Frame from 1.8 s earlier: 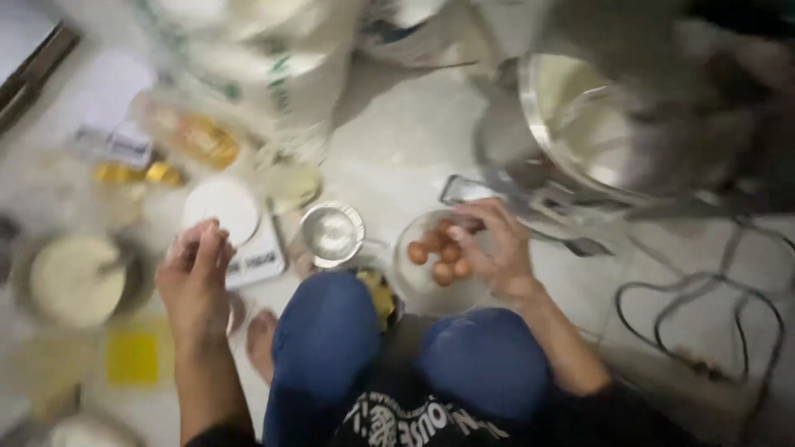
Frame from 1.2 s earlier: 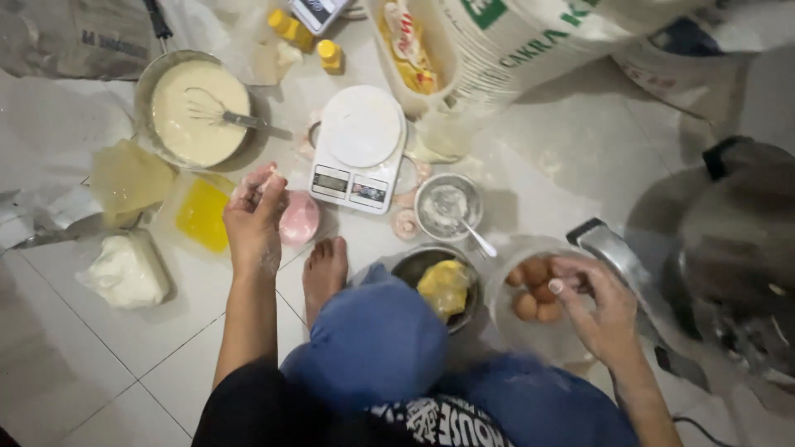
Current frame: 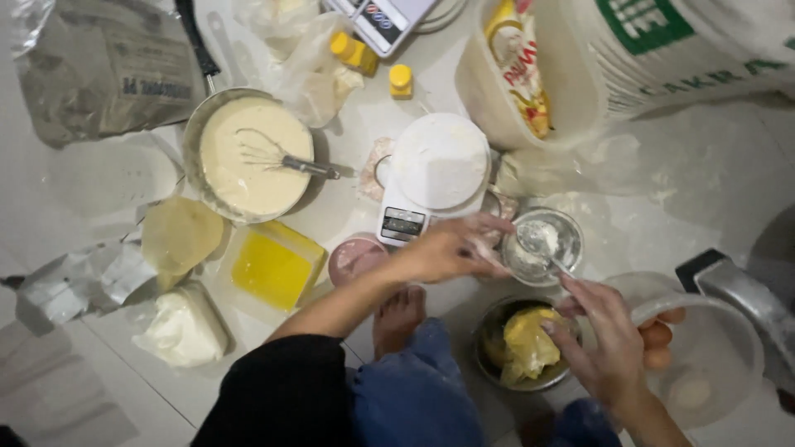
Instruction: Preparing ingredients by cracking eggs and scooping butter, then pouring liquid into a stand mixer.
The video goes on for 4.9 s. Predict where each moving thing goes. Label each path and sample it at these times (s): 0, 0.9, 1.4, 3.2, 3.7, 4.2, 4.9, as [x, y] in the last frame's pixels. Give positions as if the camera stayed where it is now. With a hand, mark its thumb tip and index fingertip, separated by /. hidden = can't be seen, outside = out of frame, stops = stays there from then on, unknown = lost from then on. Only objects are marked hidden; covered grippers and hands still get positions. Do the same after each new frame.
small yellow bottle: [400, 82] [400, 82] [400, 82] [400, 82] [400, 82] [400, 82] [420, 159]
left hand: [498, 274]/[506, 267] outside outside unknown
right hand: [547, 322]/[566, 279] outside outside outside outside outside [558, 421]/[575, 397]

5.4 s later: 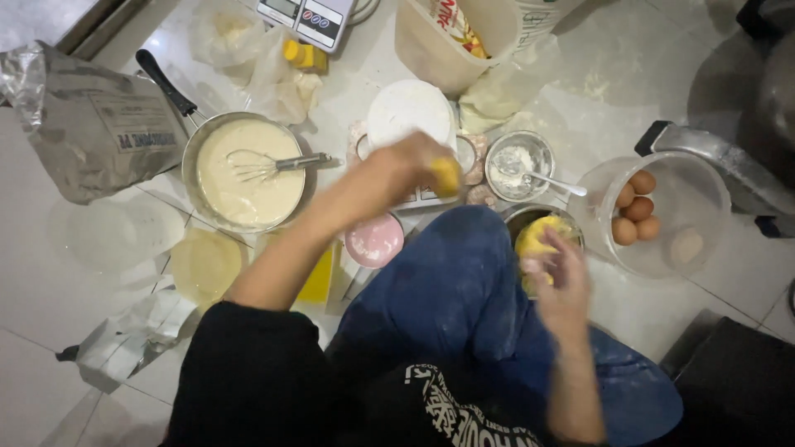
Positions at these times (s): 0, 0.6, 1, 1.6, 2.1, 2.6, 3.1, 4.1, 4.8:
small yellow bottle: [445, 178] [436, 203] [329, 192] [347, 203] stops
small yellow bottle: [306, 57] [311, 59] [317, 55] [392, 160] [476, 218] [585, 287] [629, 320] [633, 299] [678, 314]
yellow bottle cap: [292, 51] hidden hidden [374, 157] [449, 202] [540, 257] [575, 271] [571, 271] [586, 266]
left hand: [435, 174]/[445, 158] [292, 67]/[293, 42] [297, 66]/[295, 44] [394, 172]/[385, 134] [470, 252]/[494, 185] [578, 315]/[582, 267] [630, 327]/[610, 290] [623, 275]/[594, 283] [624, 284]/[622, 265]
right hand: [524, 266]/[550, 230] [415, 219]/[432, 190] [323, 208]/[320, 181] [431, 149]/[401, 144] [506, 217]/[481, 191] [550, 295]/[593, 261] [606, 320]/[660, 315] [654, 319]/[677, 330] [675, 321]/[722, 331]

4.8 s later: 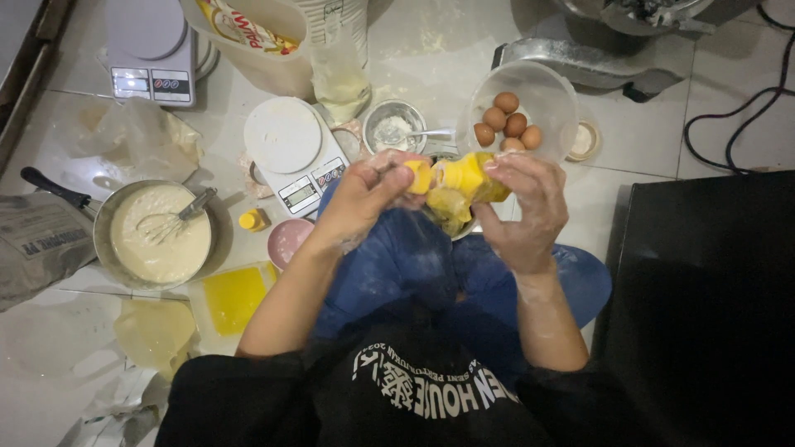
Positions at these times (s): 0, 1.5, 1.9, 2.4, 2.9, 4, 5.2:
small yellow bottle: [479, 178] [519, 175] [516, 179] [515, 172] [523, 179] [775, 62] outside
yellow bottle cap: [417, 176] [454, 186] [459, 188] [467, 183] [468, 183] outside hidden
left hand: [412, 169]/[424, 159] [439, 193]/[467, 164] [444, 193]/[472, 165] [449, 192]/[476, 164] [453, 196]/[471, 161] outside outside
right hand: [473, 182]/[488, 169] [487, 192]/[515, 162] [483, 196]/[511, 166] [489, 188]/[511, 156] [528, 201]/[551, 171] [758, 82]/outside outside

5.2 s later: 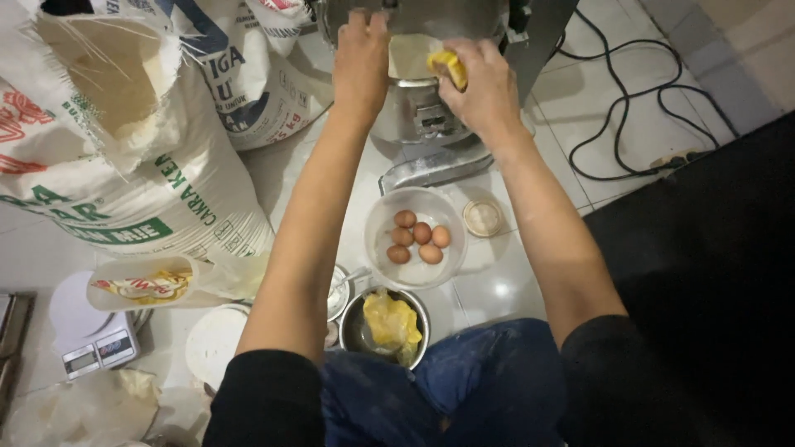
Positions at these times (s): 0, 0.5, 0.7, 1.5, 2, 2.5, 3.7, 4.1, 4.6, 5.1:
small yellow bottle: [450, 68] [473, 177] [411, 262] [413, 408] [385, 410] [356, 413] hidden hidden hidden [166, 370]
yellow bottle cap: hidden [370, 146] [370, 244] hidden hidden [312, 435] hidden hidden hidden hidden
left hand: [369, 72]/[377, 29] [363, 153]/[372, 121] [360, 248]/[375, 222] [393, 379]/[402, 372] [359, 423]/[350, 393] [325, 431]/[324, 406] [144, 372]/[148, 362] [160, 372]/[155, 365] [159, 369]/[155, 365] [151, 371]/[148, 367]
right hand: [446, 74]/[451, 35] [472, 203]/[503, 165] [411, 287]/[437, 251] [435, 391]/[419, 392] [402, 411]/[402, 388] [370, 409]/[368, 388] [365, 391]/[363, 379] [360, 388]/[359, 375] [369, 389]/[367, 377] [376, 389]/[373, 377]

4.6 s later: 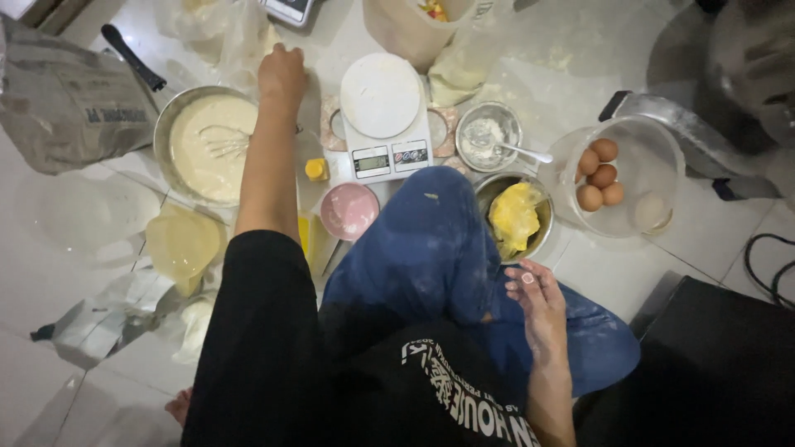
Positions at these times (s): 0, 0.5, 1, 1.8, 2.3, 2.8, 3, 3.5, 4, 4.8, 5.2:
left hand: [299, 68]/[295, 60] [292, 63]/[290, 55] [343, 57]/[334, 39] [496, 133]/[542, 121] [510, 129]/[545, 120] [469, 130]/[510, 121] [425, 146]/[473, 124] outside outside/[6, 256] [192, 263]/[204, 279] [193, 278]/[194, 290]
right hand: [524, 274]/[521, 261] [525, 278]/[521, 265] [618, 305]/[614, 290] [715, 348]/[690, 295] [722, 331]/[697, 284] [699, 329]/[683, 294] [696, 324]/[679, 290] [695, 291]/[670, 265] [663, 267]/[636, 245] [656, 281]/[631, 262] [575, 264]/[567, 220]

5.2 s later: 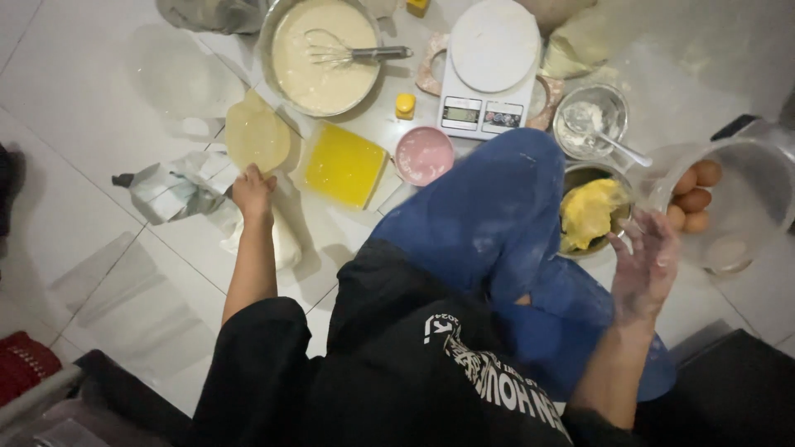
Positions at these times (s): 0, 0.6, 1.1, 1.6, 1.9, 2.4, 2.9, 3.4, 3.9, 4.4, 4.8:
translucent yellow measuring jug: [257, 135] [307, 124] [586, 117] [740, 263] [769, 287] [784, 301] outside outside outside outside [725, 112]
clear plastic container of eggs: [720, 205] [720, 205] [720, 205] [720, 205] [720, 205] [720, 205] [699, 195] [699, 248] [720, 255] stops
left hand: [259, 170]/[258, 181] [272, 146]/[281, 161] [540, 136]/[518, 158] [714, 280]/[681, 260] [733, 317]/[707, 290] [791, 366]/[786, 348] [668, 151]/[656, 139] [646, 236]/[632, 223] [660, 210]/[656, 211] [594, 179]/[617, 196] [577, 170]/[606, 192]
right hand: [656, 258]/[657, 217] [458, 177]/[465, 149] [509, 200]/[523, 171] [658, 271]/[664, 259] [671, 299]/[694, 298] [741, 350]/[721, 339] outside outside outside outside [703, 145]/[692, 151]

